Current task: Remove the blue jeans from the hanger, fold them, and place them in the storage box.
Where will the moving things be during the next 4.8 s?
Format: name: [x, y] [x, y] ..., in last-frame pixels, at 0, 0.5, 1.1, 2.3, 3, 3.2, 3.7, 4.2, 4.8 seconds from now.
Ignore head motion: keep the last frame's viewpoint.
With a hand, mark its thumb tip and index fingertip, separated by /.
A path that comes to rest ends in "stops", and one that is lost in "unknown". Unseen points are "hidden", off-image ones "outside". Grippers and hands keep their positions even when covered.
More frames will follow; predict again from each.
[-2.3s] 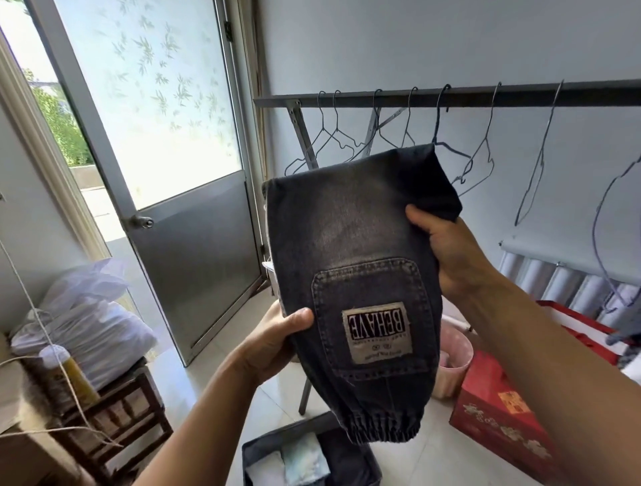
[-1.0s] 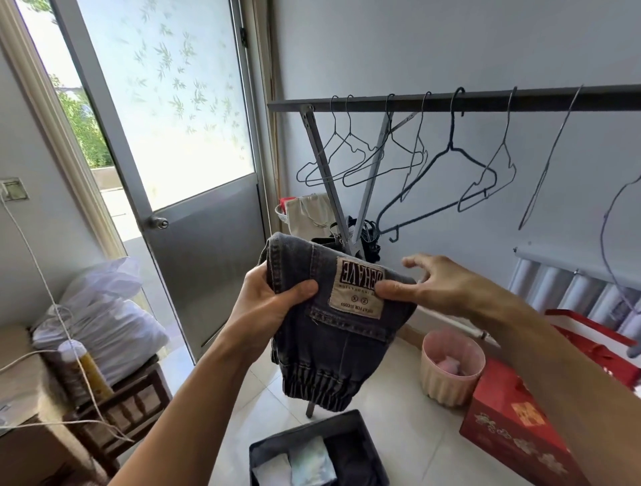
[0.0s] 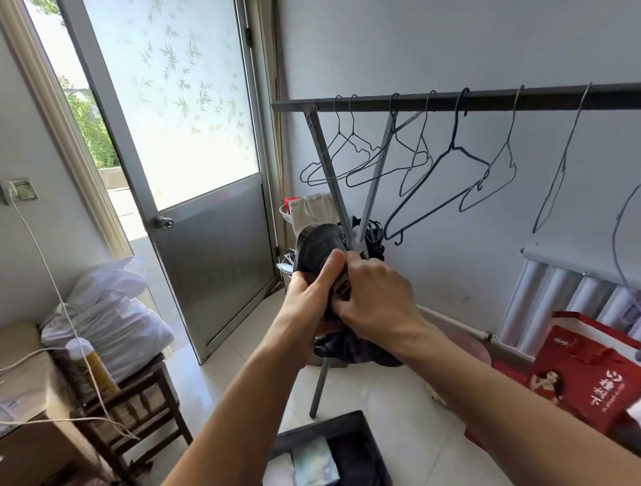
blue jeans: [330, 291] [342, 323] [278, 308] [274, 346] [307, 433] [321, 464] [335, 466] [352, 464] [362, 472]
left hand: [341, 252]/[338, 267] [278, 274]/[311, 282] [236, 277]/[262, 286] [273, 345]/[249, 351] [298, 437]/[283, 427] [309, 465]/[294, 457] [321, 477]/[309, 457] outside/[339, 478] [336, 437]/[334, 437]
right hand: [325, 290]/[337, 259] [357, 258]/[378, 239] [307, 282]/[292, 296] [281, 337]/[283, 343] [319, 424]/[316, 434] [332, 457]/[329, 461] [347, 459]/[346, 458] [364, 465]/[368, 452] [349, 445]/[349, 437]

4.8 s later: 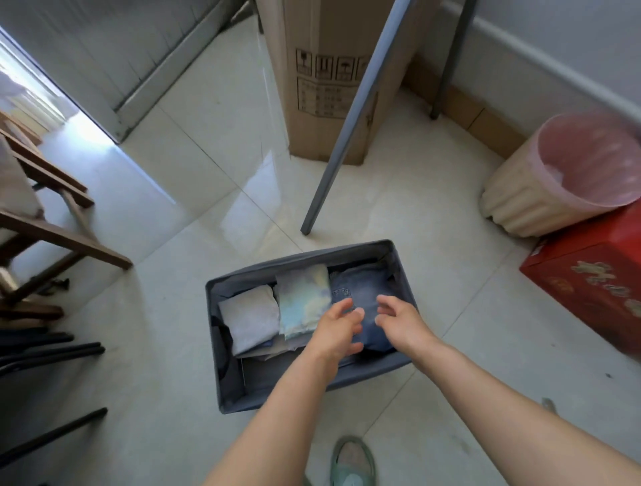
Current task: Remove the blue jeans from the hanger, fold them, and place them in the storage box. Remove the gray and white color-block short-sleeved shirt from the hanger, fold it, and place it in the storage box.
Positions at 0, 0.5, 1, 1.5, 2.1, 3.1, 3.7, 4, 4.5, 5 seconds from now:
left hand: [360, 310]/[352, 300] [489, 313]/[484, 289] unknown
right hand: [381, 319]/[378, 298] [554, 361]/[520, 290] unknown

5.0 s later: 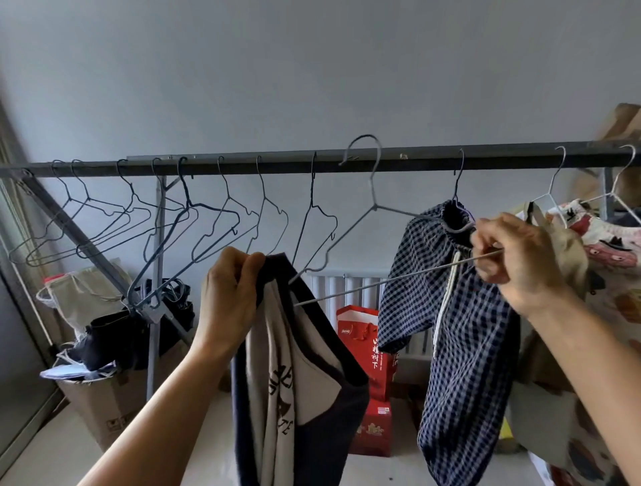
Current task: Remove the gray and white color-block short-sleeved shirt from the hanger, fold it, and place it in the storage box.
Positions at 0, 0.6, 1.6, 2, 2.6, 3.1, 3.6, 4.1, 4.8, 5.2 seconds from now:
gray and white color-block shirt: [290, 381] [294, 366] [276, 379] [274, 390] [236, 394] [286, 391] [259, 409] [255, 394] [269, 406] [275, 419]
white wire hanger: [376, 225] [380, 185] [357, 215] stops
left hand: [258, 253]/[254, 273] [286, 243]/[279, 261] [274, 245]/[273, 258] [265, 273]/[251, 283] [182, 289]/[179, 294] [179, 365]/[200, 344] [150, 311]/[164, 306] [152, 289]/[161, 308] [243, 286]/[241, 305] [219, 272]/[263, 299]
right hand: [477, 222]/[492, 240] [442, 181]/[439, 200] [303, 275]/[297, 268] [283, 283]/[281, 287] [320, 297]/[322, 303] [312, 251]/[308, 264] [317, 299]/[317, 290] [318, 271]/[325, 286] [250, 287]/[252, 301] [232, 293]/[246, 307]

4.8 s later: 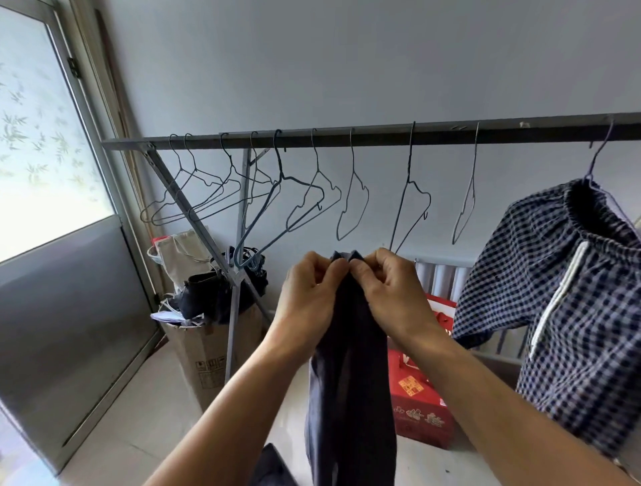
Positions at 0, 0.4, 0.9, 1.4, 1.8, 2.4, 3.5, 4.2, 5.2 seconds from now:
gray and white color-block shirt: [351, 376] [358, 389] [364, 369] [346, 356] [358, 335] [349, 333] [367, 341] [352, 371] [363, 365]
left hand: [344, 256]/[340, 275] [329, 240]/[366, 271] [380, 251]/[356, 258] [396, 215]/[364, 228] [377, 242]/[353, 227] [372, 189]/[361, 188] [356, 290]/[345, 275] [295, 275]/[312, 259] [328, 289]/[323, 279]
right hand: [351, 258]/[352, 272] [337, 262]/[347, 277] [359, 249]/[358, 252] [393, 279]/[381, 278] [401, 245]/[396, 266] [398, 221]/[381, 230] [380, 243]/[365, 252] [412, 265]/[394, 245] [392, 258]/[383, 247]

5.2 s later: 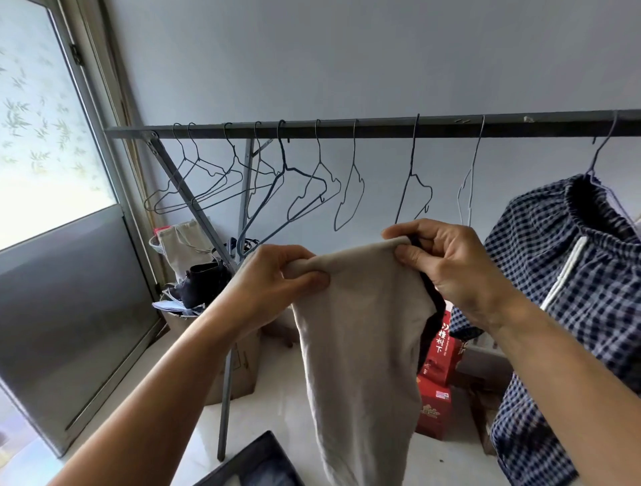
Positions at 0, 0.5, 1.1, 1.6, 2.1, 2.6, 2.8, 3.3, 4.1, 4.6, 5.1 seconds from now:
gray and white color-block shirt: [363, 351] [359, 340] [351, 333] [363, 307] [362, 334] [362, 342] [365, 331] [356, 332] [367, 348] [348, 371] [222, 372]
left hand: [330, 276]/[324, 267] [322, 247]/[326, 257] [306, 222]/[317, 232] [323, 256]/[329, 268] [305, 246]/[313, 271] [337, 275]/[292, 237] [349, 327]/[322, 242] [316, 300]/[327, 278] [297, 291]/[314, 299] [278, 332]/[297, 328] [166, 346]/[184, 339]
right hand: [393, 248]/[384, 236] [398, 235]/[405, 217] [385, 262]/[379, 263] [425, 242]/[397, 237] [403, 258]/[393, 254] [391, 269]/[380, 267] [392, 257]/[380, 258] [393, 249]/[373, 264] [390, 228]/[395, 248] [344, 255]/[365, 252] [224, 326]/[252, 309]

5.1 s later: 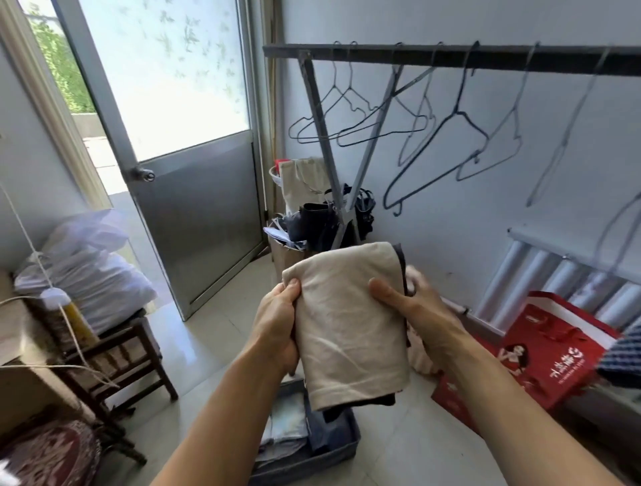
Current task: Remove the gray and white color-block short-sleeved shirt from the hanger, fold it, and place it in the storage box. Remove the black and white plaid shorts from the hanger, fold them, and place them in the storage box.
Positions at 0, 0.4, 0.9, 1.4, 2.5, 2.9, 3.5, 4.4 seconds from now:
gray and white color-block shirt: [349, 326] [278, 303] [227, 281] [232, 325] [259, 416] [254, 425] [250, 412] [250, 412]
left hand: [299, 280]/[315, 278] [232, 264]/[250, 268] [212, 246]/[198, 264] [214, 308]/[210, 330] [242, 433]/[247, 418] [245, 439]/[234, 433] [262, 389]/[264, 388] [363, 302]/[373, 304]
right hand: [367, 282]/[385, 268] [300, 267]/[296, 262] [248, 253]/[243, 254] [250, 299]/[255, 307] [273, 417]/[276, 406] [265, 425]/[269, 404] [273, 385]/[269, 384] [383, 314]/[374, 311]

